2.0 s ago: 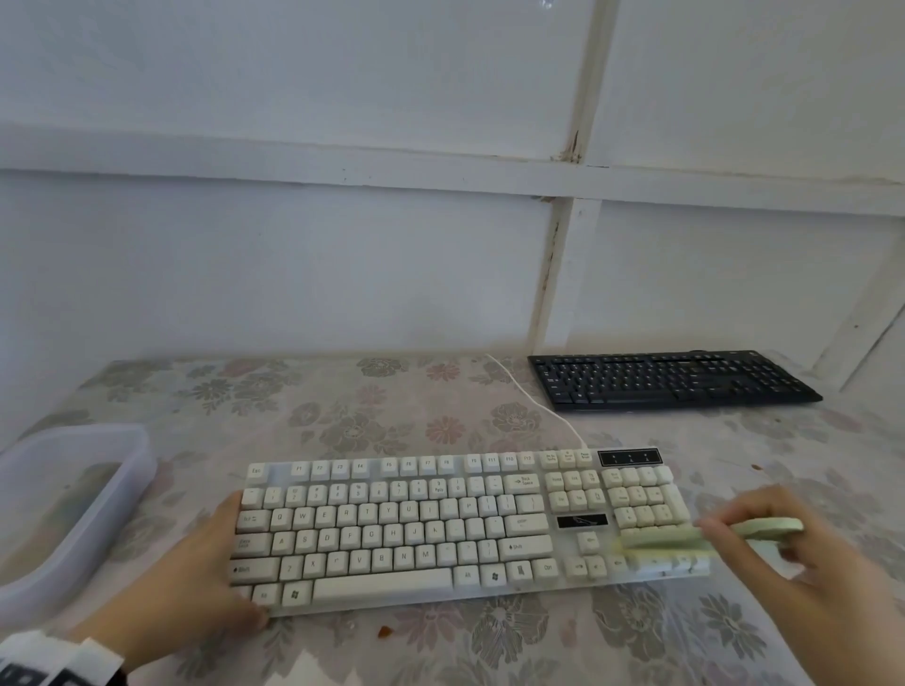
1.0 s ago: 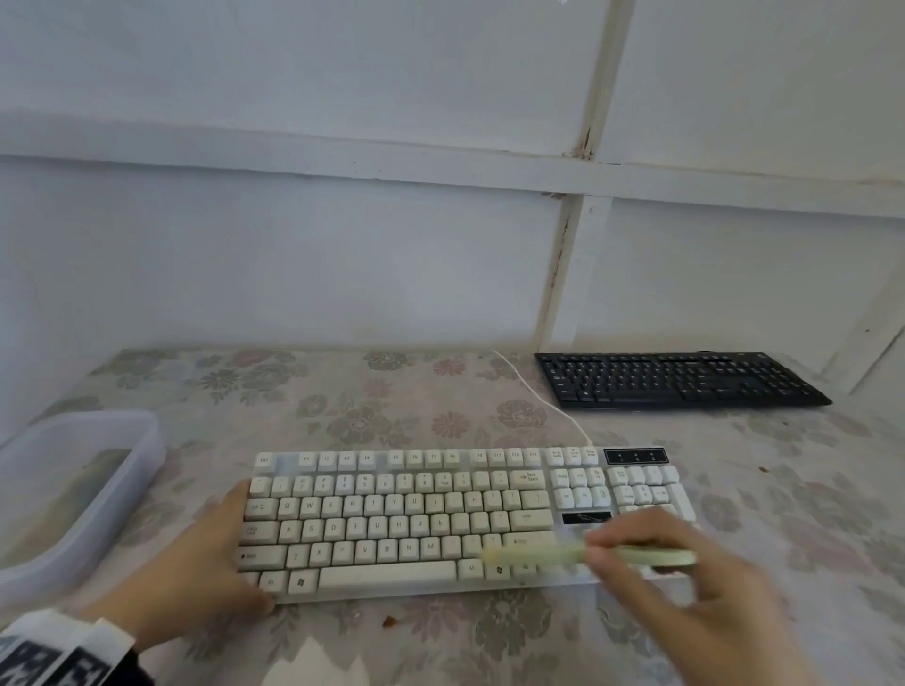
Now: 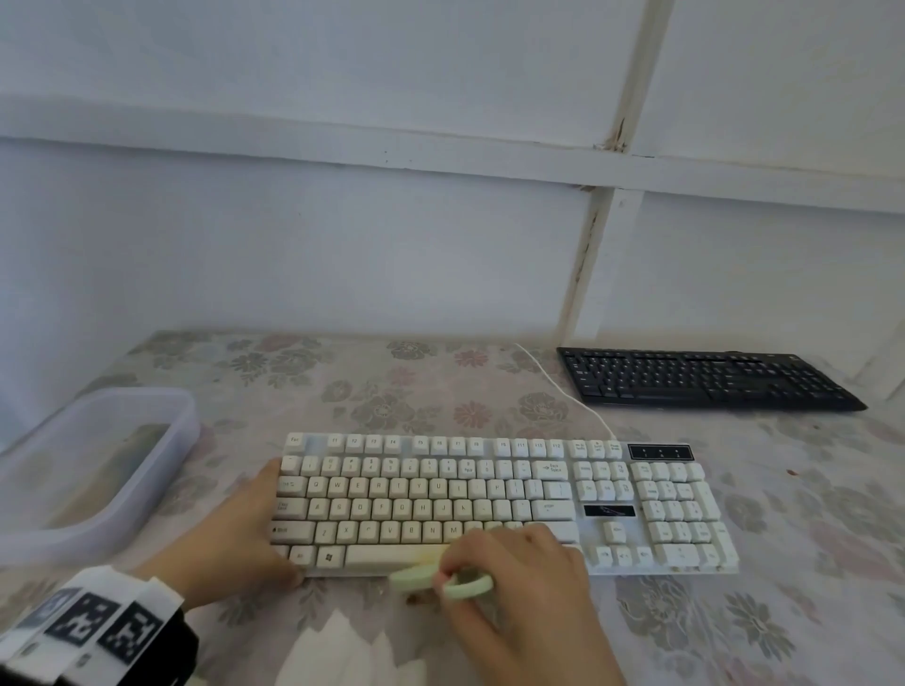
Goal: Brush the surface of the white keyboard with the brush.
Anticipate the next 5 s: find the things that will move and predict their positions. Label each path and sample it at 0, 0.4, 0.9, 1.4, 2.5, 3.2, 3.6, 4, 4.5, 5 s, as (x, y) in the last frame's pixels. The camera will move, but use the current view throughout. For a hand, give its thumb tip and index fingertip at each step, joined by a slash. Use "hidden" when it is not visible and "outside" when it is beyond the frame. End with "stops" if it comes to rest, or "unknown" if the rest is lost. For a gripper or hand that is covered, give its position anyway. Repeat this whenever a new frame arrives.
green hand brush with yellow bristles: (424, 577) (473, 573) (506, 570) (554, 559) (691, 550) (701, 552) (765, 553) (751, 527) (731, 492) (667, 508)
right hand: (423, 602)/(441, 577) (485, 591)/(495, 574) (522, 587)/(528, 573) (571, 561)/(581, 557) (704, 541)/(716, 543) (728, 549)/(741, 555) (782, 512)/(802, 524) unknown

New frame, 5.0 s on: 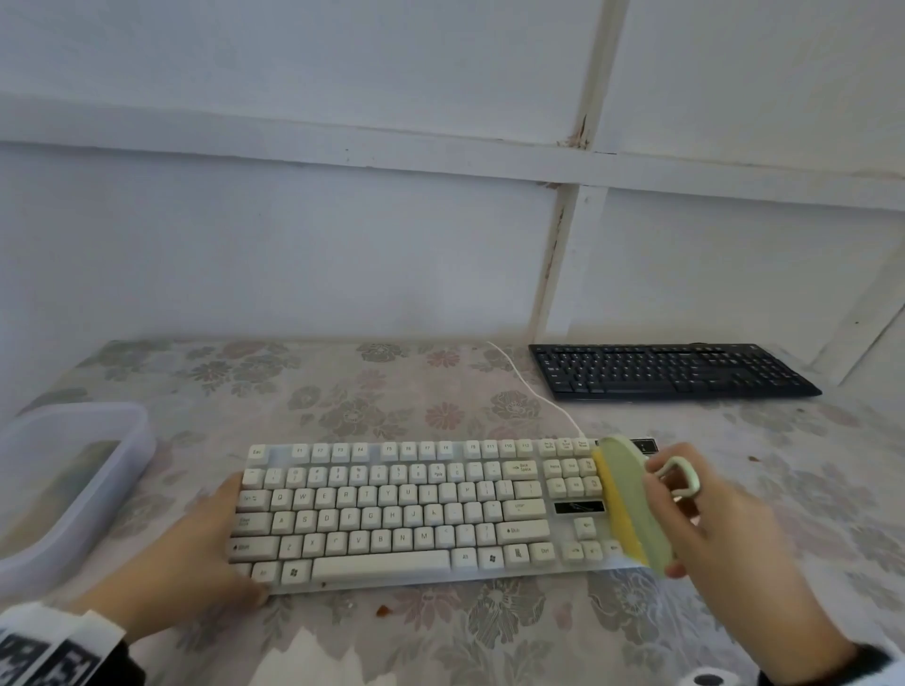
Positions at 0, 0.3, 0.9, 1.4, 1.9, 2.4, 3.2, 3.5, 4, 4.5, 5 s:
green hand brush with yellow bristles: (632, 504) (676, 559) (579, 474) (663, 585) (680, 496) (608, 506) (588, 499) (639, 466) (602, 478) (574, 523) (620, 497)
right hand: (642, 483)/(644, 496) (672, 493)/(681, 512) (610, 456)/(606, 464) (679, 548)/(685, 547) (760, 511)/(706, 483) (629, 487)/(625, 489) (610, 484)/(607, 494) (699, 455)/(678, 456) (630, 479)/(630, 482) (602, 518)/(606, 536) (652, 485)/(653, 497)

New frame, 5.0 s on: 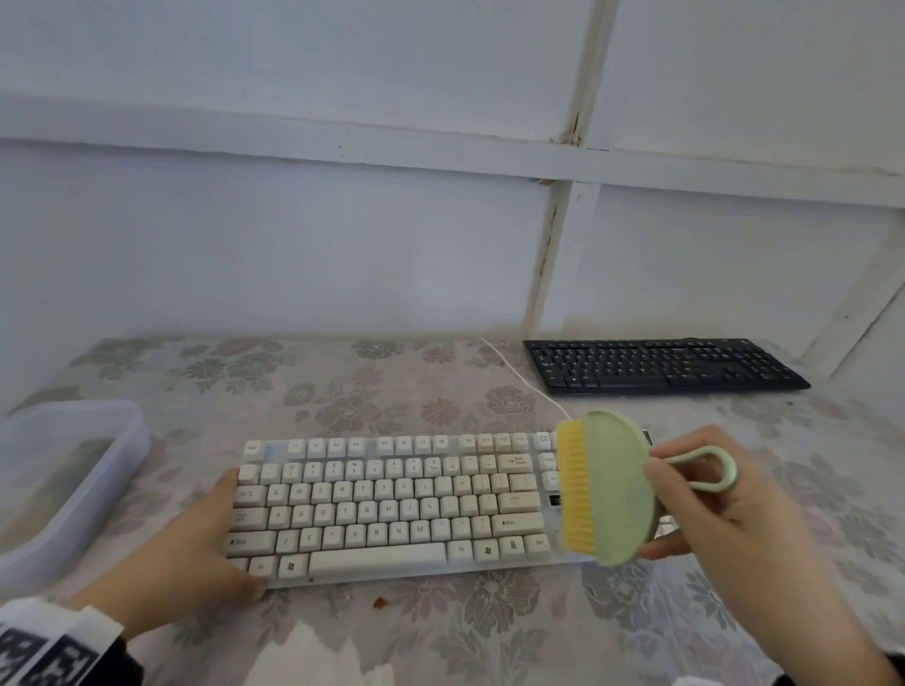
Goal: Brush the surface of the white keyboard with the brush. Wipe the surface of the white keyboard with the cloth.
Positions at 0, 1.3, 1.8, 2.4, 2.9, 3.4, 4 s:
green hand brush with yellow bristles: (612, 487) (413, 597) (598, 558) hidden hidden (729, 525) (234, 428)
right hand: (644, 475)/(644, 486) (429, 639)/(430, 617) (621, 594)/(627, 575) unknown

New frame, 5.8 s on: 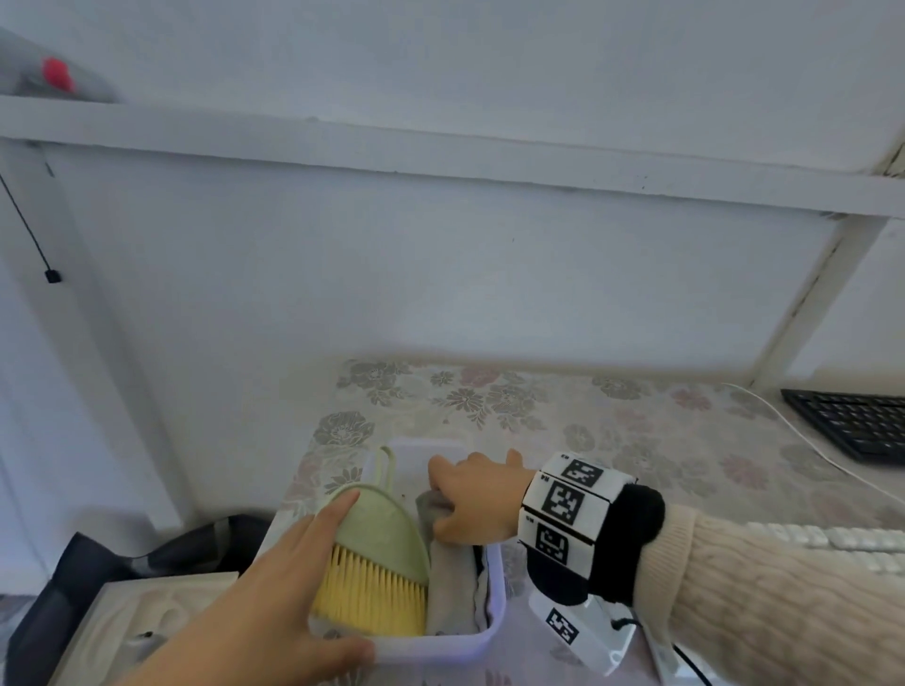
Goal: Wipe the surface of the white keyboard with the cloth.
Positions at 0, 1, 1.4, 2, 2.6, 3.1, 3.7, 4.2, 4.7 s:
folded grey cloth: (451, 569) (862, 513) (883, 538) outside (825, 541) (648, 508) (790, 516) outside (636, 496)
white keyboard: (834, 545) (834, 545) (834, 545) (895, 612) (901, 611) (889, 606) (862, 608) (858, 608) (873, 610)
left hand: outside/(361, 493) outside/(721, 498) (751, 641)/(686, 506) (891, 678)/(693, 517) outside/(652, 514) (741, 674)/(653, 508) (744, 677)/(665, 520) (741, 673)/(664, 515) (733, 682)/(648, 516)
right hand: (435, 511)/(446, 493) (813, 478)/(783, 463) (833, 501)/(832, 493) (854, 515)/(835, 513) (839, 550)/(790, 505) (638, 495)/(647, 514) (774, 512)/(774, 534) outside/(901, 528) (636, 501)/(626, 488)

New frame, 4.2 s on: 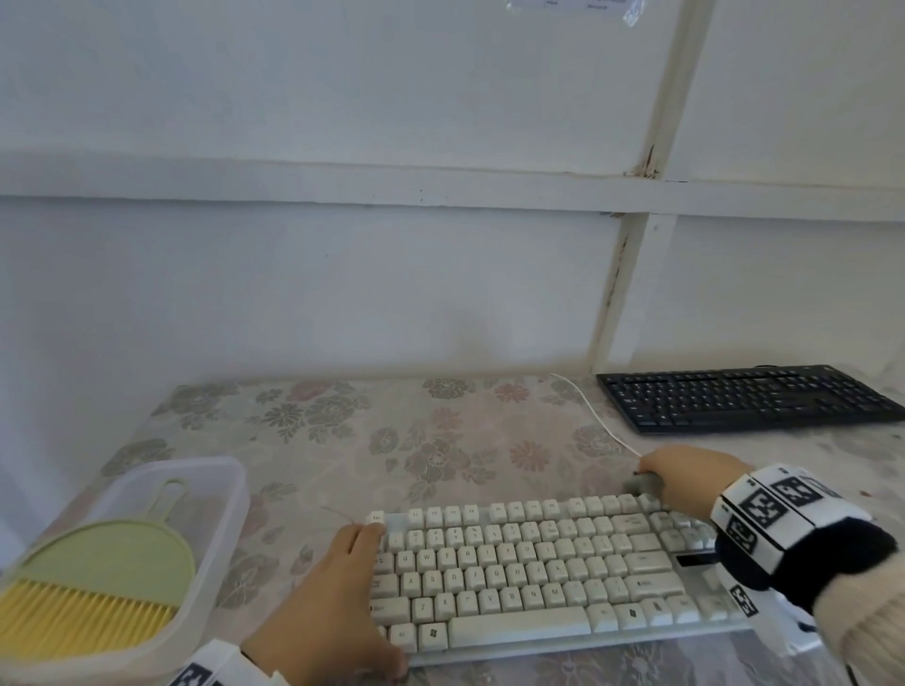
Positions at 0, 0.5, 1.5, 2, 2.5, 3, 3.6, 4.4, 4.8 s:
folded grey cloth: (643, 484) (381, 492) (651, 483) (377, 501) (604, 487) (695, 484) (711, 481) (391, 518) (401, 502)
left hand: (416, 647)/(397, 507) (412, 656)/(392, 510) (419, 662)/(397, 514) (416, 664)/(395, 516) (419, 663)/(397, 515) (421, 663)/(398, 513) (418, 662)/(398, 512) (415, 665)/(393, 530) (413, 662)/(390, 530)
right hand: (638, 479)/(639, 492) (381, 496)/(389, 485) (644, 481)/(662, 492) (381, 492)/(398, 502) (596, 487)/(614, 502) (690, 476)/(688, 485) (708, 477)/(699, 476) (398, 505)/(400, 507) (395, 497)/(418, 488)

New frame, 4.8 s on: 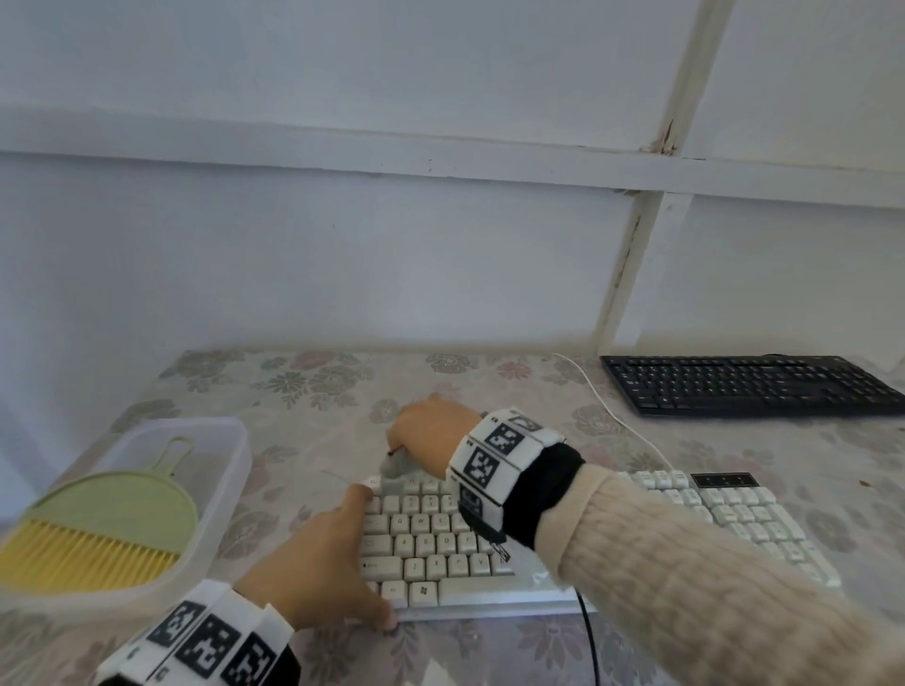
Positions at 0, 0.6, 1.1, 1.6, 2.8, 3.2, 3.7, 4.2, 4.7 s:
folded grey cloth: (399, 468) (459, 450) (394, 482) (477, 488) (488, 470) (492, 476) (522, 482) (505, 485) (501, 458)
right hand: (393, 463)/(415, 456) (448, 448)/(435, 449) (392, 473)/(400, 473) (485, 480)/(459, 479) (493, 453)/(468, 460) (494, 463)/(479, 469) (533, 474)/(509, 479) (513, 474)/(484, 471) (502, 452)/(485, 455)

